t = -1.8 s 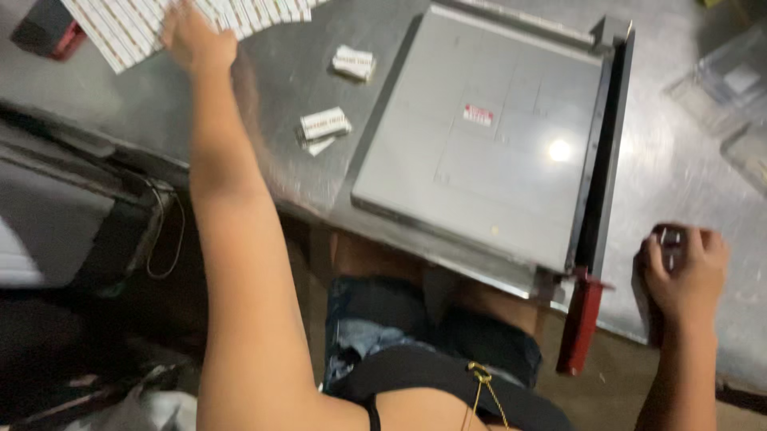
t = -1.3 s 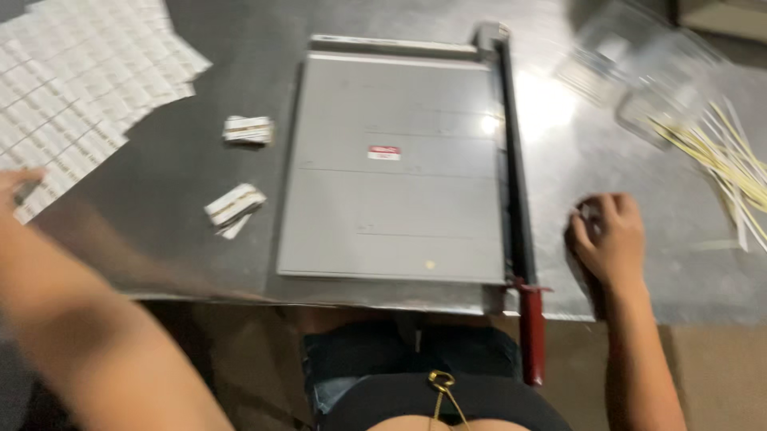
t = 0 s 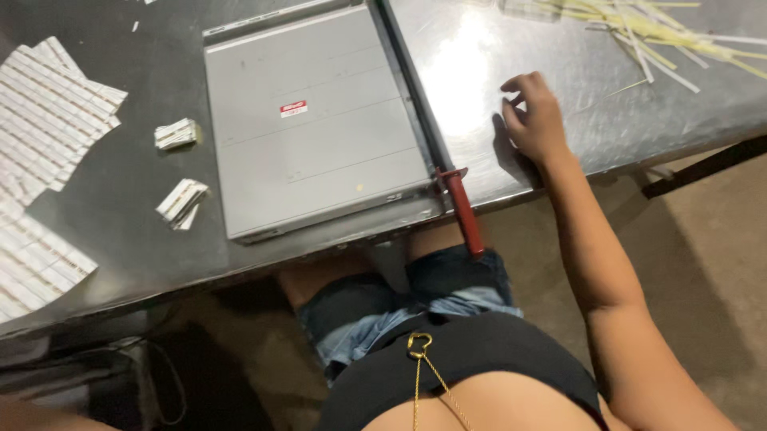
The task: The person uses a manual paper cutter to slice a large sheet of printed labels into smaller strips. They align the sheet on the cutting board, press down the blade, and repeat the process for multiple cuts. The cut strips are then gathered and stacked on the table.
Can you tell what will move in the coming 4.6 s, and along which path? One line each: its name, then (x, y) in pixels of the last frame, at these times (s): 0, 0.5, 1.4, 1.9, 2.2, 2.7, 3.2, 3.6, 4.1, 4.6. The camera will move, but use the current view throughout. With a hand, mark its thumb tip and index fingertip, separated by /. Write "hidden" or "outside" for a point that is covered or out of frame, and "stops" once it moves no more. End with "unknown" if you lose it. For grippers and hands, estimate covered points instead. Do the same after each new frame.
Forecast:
sheet of printed labels: (34, 266) (149, 73) (310, 117) (281, 94) (310, 99) (329, 73) (340, 75) (344, 69) stops
paper cutter blade arm with red handle: (431, 126) (414, 123) (430, 120) (429, 90) (429, 92) (426, 97) (431, 88) (422, 92) stops
left hand: (83, 86)/(42, 58) (20, 57)/outside (343, 112)/(325, 72) (304, 118)/(330, 102) (333, 120)/(303, 77) (355, 95)/(331, 53) (361, 93)/(336, 57) (366, 89)/(339, 46) stops
right hand: (505, 106)/(505, 93) (427, 221)/(440, 199) (439, 198)/(441, 198) (438, 166)/(448, 164) (440, 168)/(449, 169) (437, 172)/(444, 170) (448, 156)/(457, 158) stops

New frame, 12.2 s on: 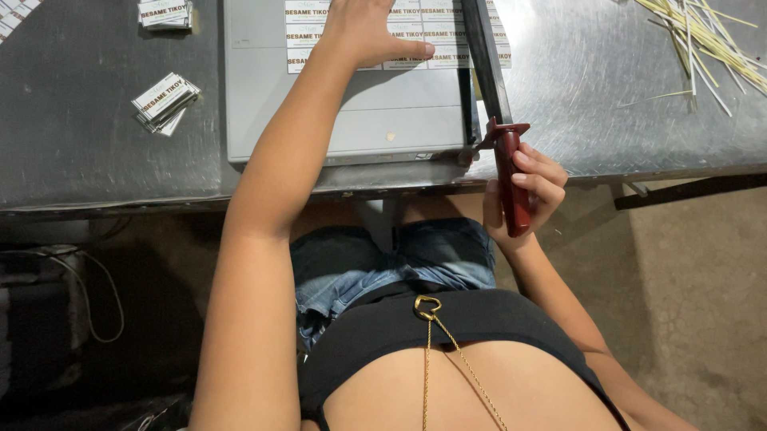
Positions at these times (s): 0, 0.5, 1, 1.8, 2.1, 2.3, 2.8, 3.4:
sheet of printed labels: hidden hidden (397, 16) (400, 14) (417, 9) (428, 7) (437, 11) (436, 9)
paper cutter blade arm with red handle: (493, 86) (491, 87) (489, 94) (550, 2) (541, 12) (539, 23) (527, 35) (523, 47)
right hand: (492, 177)/(520, 181) (490, 177)/(519, 181) (484, 173)/(513, 155) (601, 12)/(589, 39) (586, 35)/(575, 54) (580, 53)/(570, 71) (571, 74)/(562, 91) (559, 97)/(550, 111)

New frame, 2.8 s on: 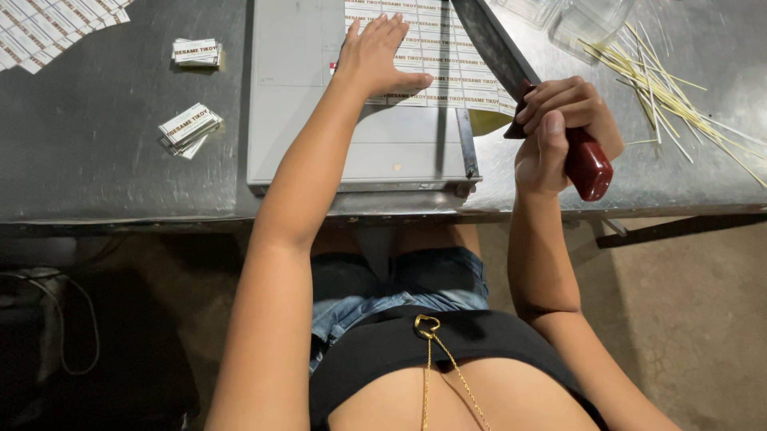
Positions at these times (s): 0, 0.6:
right hand: (554, 115)/(547, 128) (545, 133)/(537, 145)

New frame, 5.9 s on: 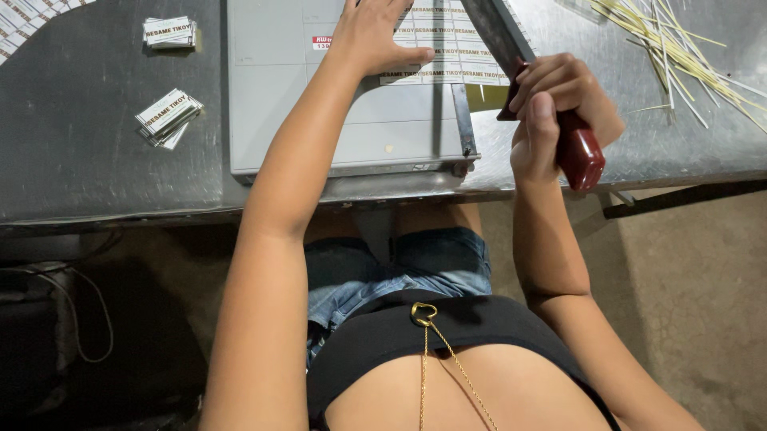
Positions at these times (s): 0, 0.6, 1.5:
right hand: (540, 95)/(537, 116) (532, 115)/(529, 130) (531, 120)/(528, 135)

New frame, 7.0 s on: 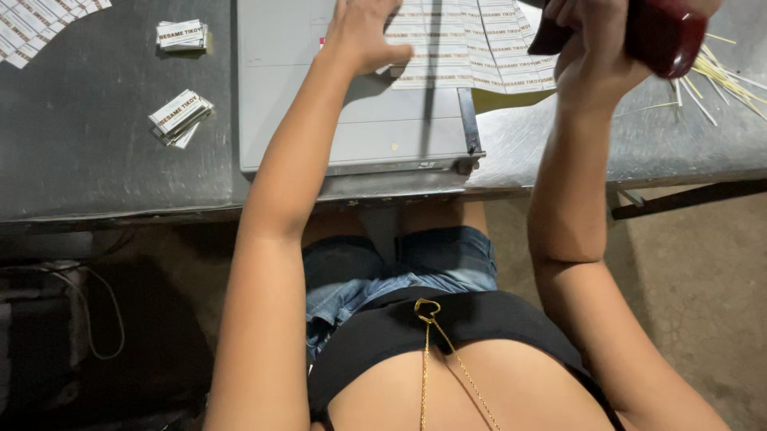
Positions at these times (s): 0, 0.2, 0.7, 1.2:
sheet of printed labels: (470, 38) (484, 42) (495, 35) (499, 36)
paper cutter blade arm with red handle: hidden (533, 29) (508, 57) (504, 67)
left hand: (409, 53)/(399, 5) (432, 59)/(422, 6) (438, 54)/(425, 3) (441, 53)/outside

